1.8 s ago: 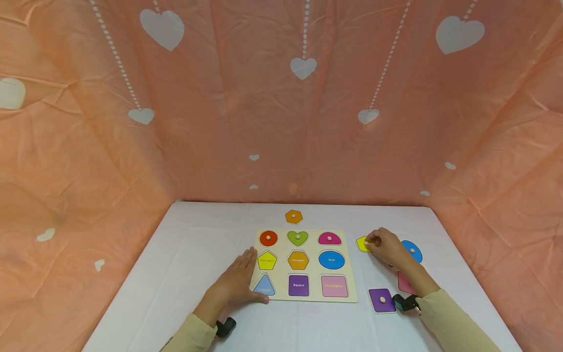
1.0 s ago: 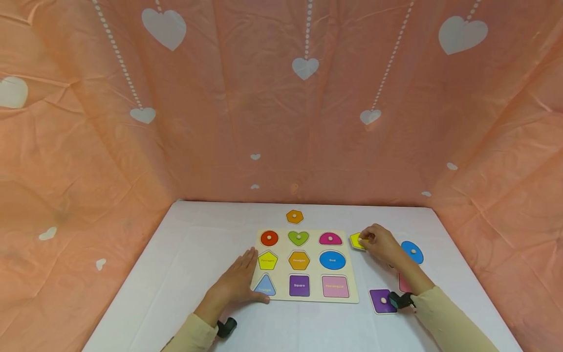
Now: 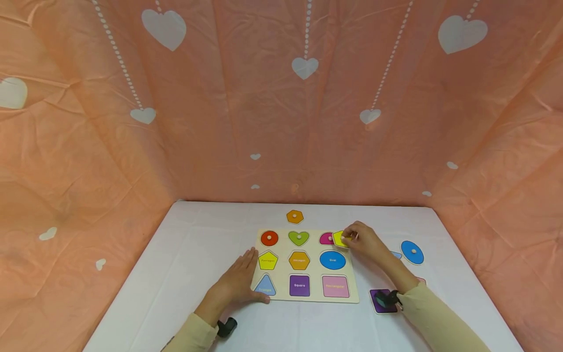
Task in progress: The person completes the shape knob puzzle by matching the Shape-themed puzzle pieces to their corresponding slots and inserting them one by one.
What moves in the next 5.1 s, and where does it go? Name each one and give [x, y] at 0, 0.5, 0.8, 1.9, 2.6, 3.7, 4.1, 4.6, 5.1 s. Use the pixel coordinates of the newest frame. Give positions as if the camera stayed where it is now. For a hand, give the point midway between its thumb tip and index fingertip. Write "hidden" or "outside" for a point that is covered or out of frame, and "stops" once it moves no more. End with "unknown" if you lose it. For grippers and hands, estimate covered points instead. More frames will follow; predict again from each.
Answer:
yellow pentagon puzzle piece: [341, 239] [333, 239] [327, 240] [306, 247] [292, 251] [276, 258] [272, 259] [270, 260] [267, 260]
right hand: [340, 240] [331, 240] [325, 241] [302, 248] [289, 252] [272, 259] [269, 260] stops

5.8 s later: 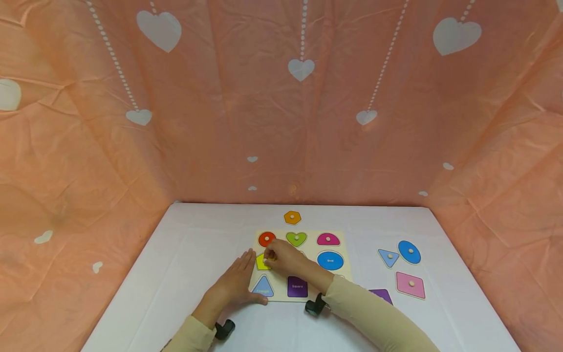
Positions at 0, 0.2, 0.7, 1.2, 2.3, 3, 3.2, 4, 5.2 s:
right hand: [261, 262] [262, 262] [270, 249] [276, 239] [285, 220] [289, 218] stops

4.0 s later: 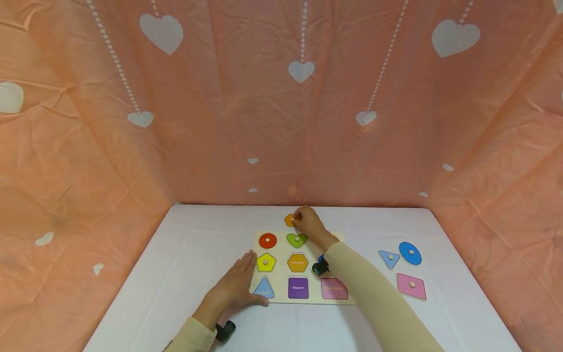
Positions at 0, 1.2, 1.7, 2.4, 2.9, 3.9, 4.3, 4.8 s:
orange hexagon puzzle piece: [292, 220] [294, 221] [293, 225] [294, 236] [297, 246] [299, 261] stops
right hand: [289, 221] [291, 221] [290, 227] [291, 238] [294, 246] [295, 263] stops

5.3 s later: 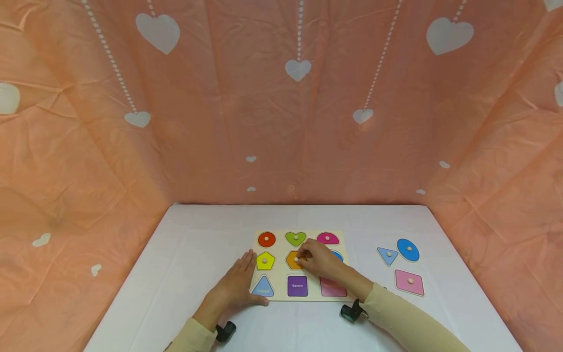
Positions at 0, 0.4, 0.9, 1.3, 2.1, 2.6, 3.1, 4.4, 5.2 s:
right hand: [293, 262] [297, 260] [310, 255] [322, 251] [353, 246] [372, 245] [389, 245] [408, 249] [406, 248]

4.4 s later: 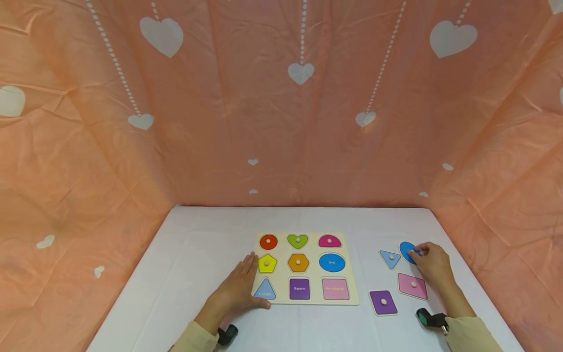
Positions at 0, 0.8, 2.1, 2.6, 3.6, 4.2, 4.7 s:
blue oval puzzle piece: [411, 252] [409, 250] [381, 245] [368, 248] [348, 255] [337, 258] [333, 260]
right hand: [411, 253] [409, 251] [380, 247] [367, 249] [345, 255] [335, 259] [330, 261]

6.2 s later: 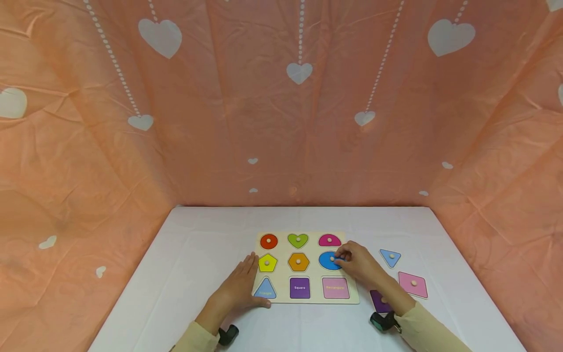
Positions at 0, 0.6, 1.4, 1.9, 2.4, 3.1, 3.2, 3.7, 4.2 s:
light blue triangle puzzle piece: [391, 257] [391, 257] [391, 257] [391, 257] [391, 257] [389, 257] [389, 257] [385, 254] [372, 250]
right hand: [332, 261] [348, 256] [373, 254] [382, 254] [387, 256] [390, 258] [390, 259] [386, 256] [372, 252]

